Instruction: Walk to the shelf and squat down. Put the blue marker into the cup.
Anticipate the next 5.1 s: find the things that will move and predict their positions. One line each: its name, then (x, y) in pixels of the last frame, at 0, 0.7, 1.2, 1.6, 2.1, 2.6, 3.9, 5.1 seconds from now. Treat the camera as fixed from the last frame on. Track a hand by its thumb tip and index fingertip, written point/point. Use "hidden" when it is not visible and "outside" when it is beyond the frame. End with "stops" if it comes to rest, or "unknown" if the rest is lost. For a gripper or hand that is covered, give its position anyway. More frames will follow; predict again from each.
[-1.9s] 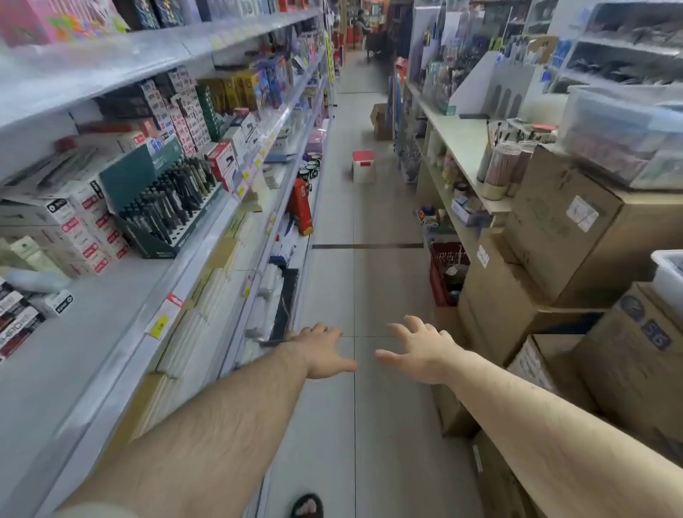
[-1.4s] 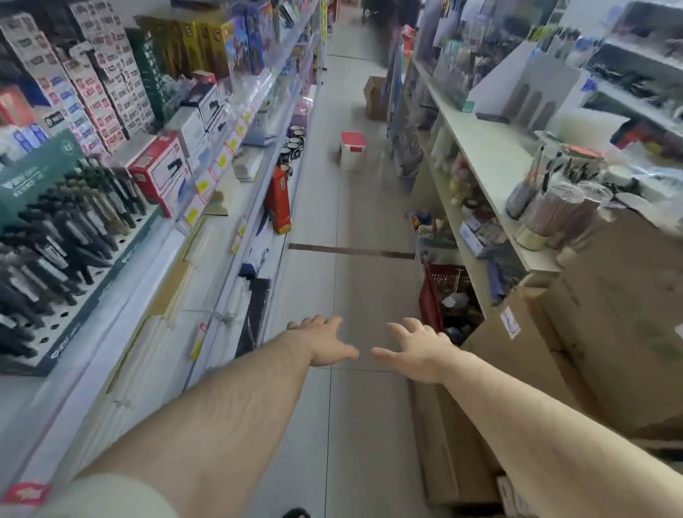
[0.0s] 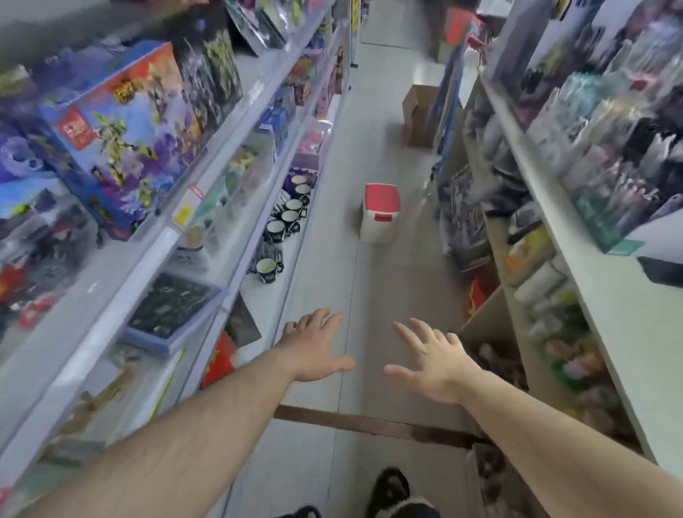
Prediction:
left hand: (353, 357)/(342, 308) (370, 184)/(356, 176) (353, 133)/(340, 131) (356, 115)/(340, 115) (329, 116)/(314, 121) (317, 138)/(304, 144) (305, 172)/(299, 171) (293, 165)/(296, 165)
right hand: (384, 361)/(393, 317) (393, 174)/(393, 166) (366, 129)/(365, 127) (367, 109)/(360, 110) (337, 109)/(330, 110) (324, 128)/(316, 130) (308, 167)/(308, 169) (300, 168)/(298, 169)

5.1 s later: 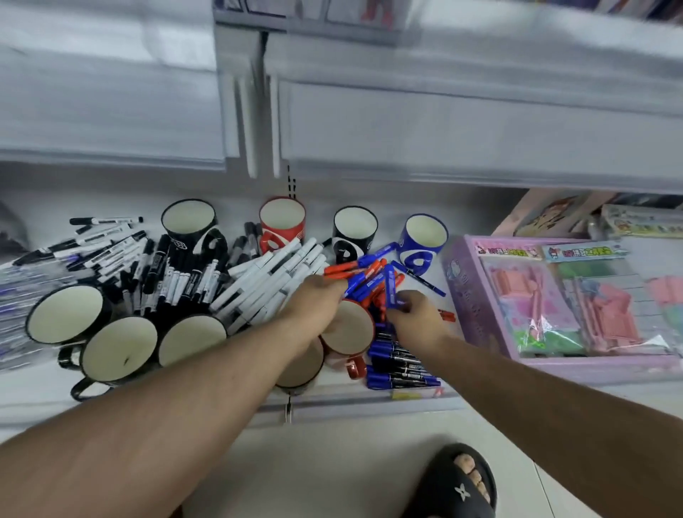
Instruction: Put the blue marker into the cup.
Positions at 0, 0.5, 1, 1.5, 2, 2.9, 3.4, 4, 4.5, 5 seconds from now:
bunch of blue markers: (369, 282) (255, 301) (260, 304) (344, 279) (305, 320) (290, 357) (289, 373) stops
bunch of blue markers: hidden hidden hidden hidden hidden hidden hidden hidden (264, 313) (297, 338)
left hand: (347, 281)/(348, 291) (266, 273)/(267, 272) (267, 281)/(266, 289) (350, 320)/(330, 288) (329, 301)/(330, 321) (278, 349)/(290, 363) (321, 301)/(326, 298) (274, 286)/(281, 286) (278, 282)/(279, 287) (298, 317)/(309, 323)
right hand: (389, 314)/(386, 306) (319, 274)/(362, 281) (355, 275)/(358, 279) (359, 282)/(354, 281) (299, 354)/(306, 309) (297, 368)/(295, 347) (444, 322)/(433, 323) (338, 283)/(330, 277) (297, 343)/(261, 324) (287, 346)/(294, 322)

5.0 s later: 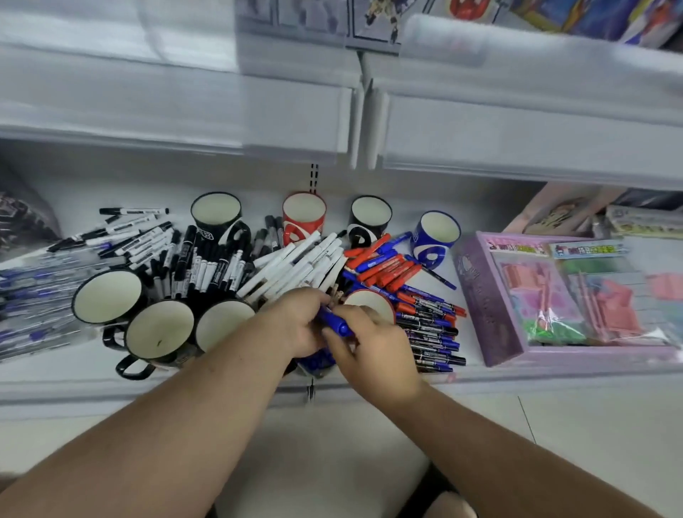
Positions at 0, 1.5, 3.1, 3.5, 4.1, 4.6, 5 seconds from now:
bunch of blue markers: (332, 320) (303, 282) (318, 263) (302, 278) (349, 296) (294, 300) (278, 297)
left hand: (330, 303)/(340, 308) (316, 266)/(318, 272) (332, 248)/(337, 252) (317, 263)/(320, 263) (364, 276)/(371, 290) (318, 292)/(312, 281) (299, 292)/(295, 278)
right hand: (328, 326)/(332, 306) (379, 285)/(364, 257) unknown

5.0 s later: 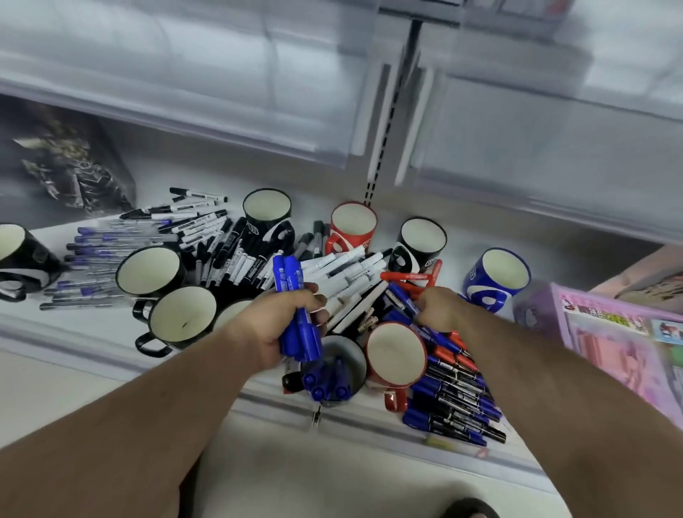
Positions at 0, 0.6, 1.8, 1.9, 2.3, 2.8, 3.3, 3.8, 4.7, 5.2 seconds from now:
bunch of blue markers: (296, 310) (345, 315) (296, 357) (301, 362) (305, 381) (321, 377) (317, 368) (317, 368) (325, 353) (331, 372)
blue marker: hidden (417, 302) (411, 356) (416, 358) (418, 369) (442, 333) (469, 360) (433, 338) (444, 377) (440, 357)
left hand: (320, 309)/(320, 292) (377, 309)/(378, 294) (315, 369)/(308, 366) (316, 369)/(311, 363) (324, 375)/(327, 361) (328, 376)/(325, 362) (350, 309)/(350, 286) (352, 316)/(345, 313) (349, 414)/(373, 380) (332, 378)/(339, 349)
right hand: (417, 317)/(425, 321) (414, 310)/(397, 304) (433, 356)/(422, 366) (438, 358)/(426, 366) (429, 366)/(421, 373) (467, 375)/(455, 360) (448, 410)/(434, 394) (417, 378)/(411, 362) (422, 363)/(409, 372) (431, 357)/(426, 354)

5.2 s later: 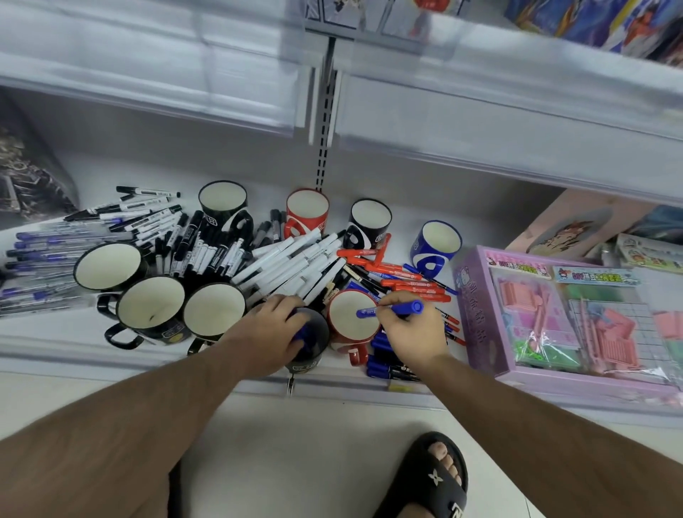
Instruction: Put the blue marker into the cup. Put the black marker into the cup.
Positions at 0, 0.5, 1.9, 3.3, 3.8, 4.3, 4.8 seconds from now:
bunch of blue markers: (300, 334) hidden (286, 326) stops
blue marker: (391, 310) (367, 325) stops
pair of blue markers: hidden hidden hidden (347, 275) (347, 275) (316, 265) (293, 270)
bunch of black markers: hidden hidden hidden hidden (403, 363) (436, 329) (409, 321)
left hand: (301, 340)/(305, 317) (338, 317)/(337, 281) (315, 260)/(323, 253) (359, 281)/(364, 274) (365, 276)/(356, 282) (337, 266)/(330, 271) (322, 287)/(309, 278)
right hand: (382, 309)/(378, 306) (382, 328)/(384, 315) (375, 288)/(379, 283) (406, 340)/(405, 324) (408, 370)/(403, 358) (424, 329)/(427, 319) (391, 321)/(379, 314)

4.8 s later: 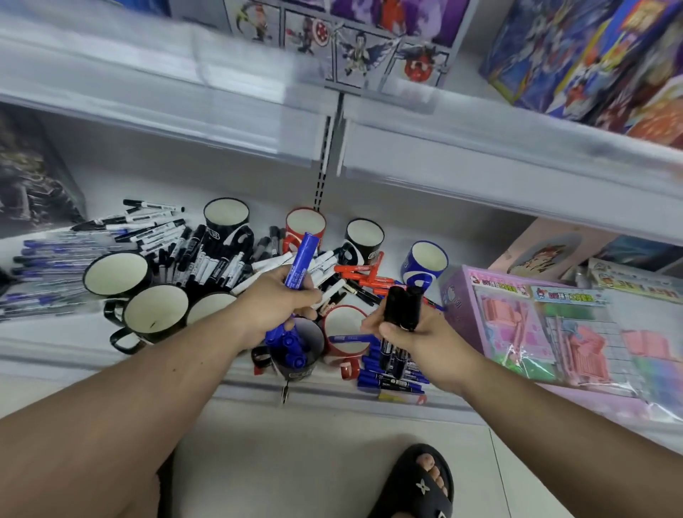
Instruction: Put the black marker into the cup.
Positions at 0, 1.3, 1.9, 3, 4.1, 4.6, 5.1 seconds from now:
pair of blue markers: (293, 280) (268, 308) (309, 281) (325, 276) (335, 277) (307, 273) (304, 262)
bunch of black markers: (398, 329) (285, 348) (313, 338) stops
black marker with pale cap: hidden hidden hidden hidden (378, 275) (336, 283) (314, 284)
black marker with pale cap: hidden hidden hidden hidden (394, 283) (381, 303) (370, 308)
left hand: (319, 295)/(308, 287) (276, 337)/(273, 324) (324, 285)/(314, 290) (337, 282)/(335, 284) (362, 275)/(358, 276) (332, 265)/(338, 265) (327, 263)/(329, 268)
right hand: (381, 328)/(371, 321) (278, 356)/(300, 317) (350, 317)/(361, 284) (374, 340)/(375, 322) (374, 302)/(368, 304) (364, 302)/(347, 324) (380, 304)/(370, 310)

